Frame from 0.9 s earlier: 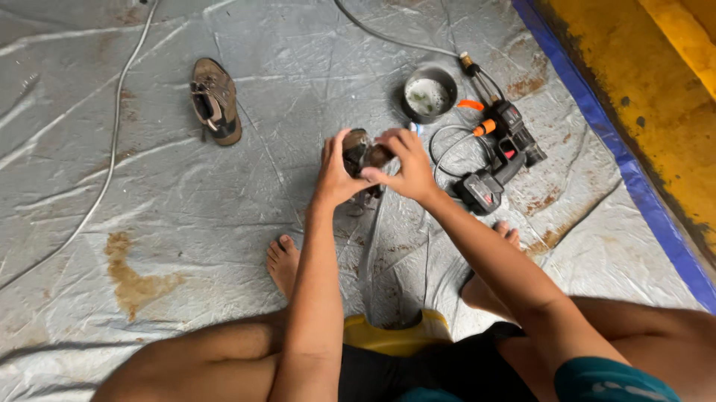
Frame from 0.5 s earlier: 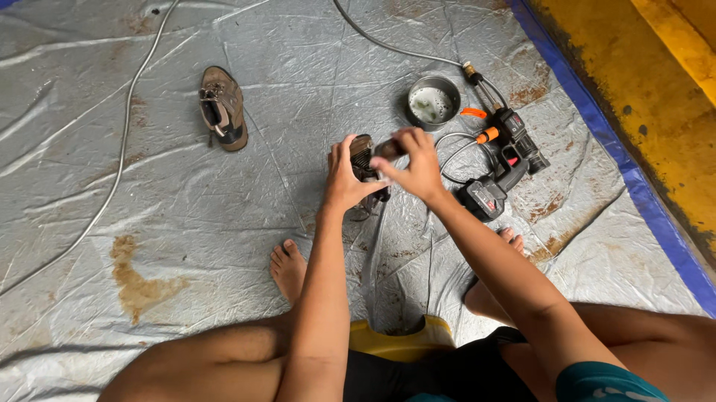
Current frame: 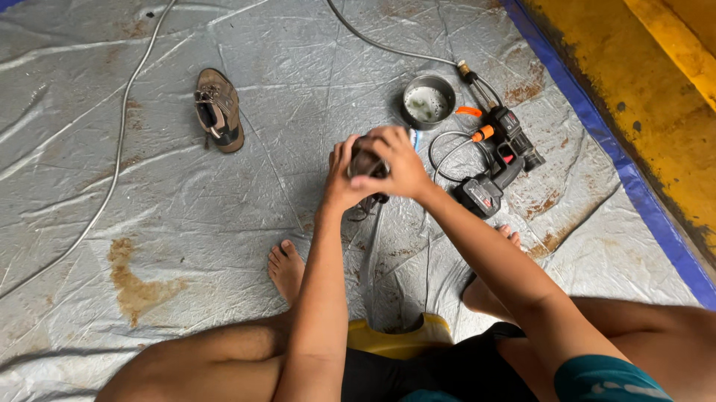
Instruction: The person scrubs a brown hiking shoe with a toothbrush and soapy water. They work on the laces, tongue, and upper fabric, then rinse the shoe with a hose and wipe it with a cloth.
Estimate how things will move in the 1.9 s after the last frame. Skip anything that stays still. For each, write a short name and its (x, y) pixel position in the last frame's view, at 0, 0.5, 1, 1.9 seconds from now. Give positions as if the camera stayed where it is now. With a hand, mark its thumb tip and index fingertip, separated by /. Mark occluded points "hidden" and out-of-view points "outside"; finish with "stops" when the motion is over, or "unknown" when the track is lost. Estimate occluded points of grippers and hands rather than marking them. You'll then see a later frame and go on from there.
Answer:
left hand: (383, 189)/(357, 135) (380, 185)/(348, 132) (366, 175)/(359, 137) (364, 178)/(371, 140)
right hand: (351, 182)/(362, 146) (361, 168)/(375, 143) (401, 131)/(400, 127) (372, 181)/(381, 142)

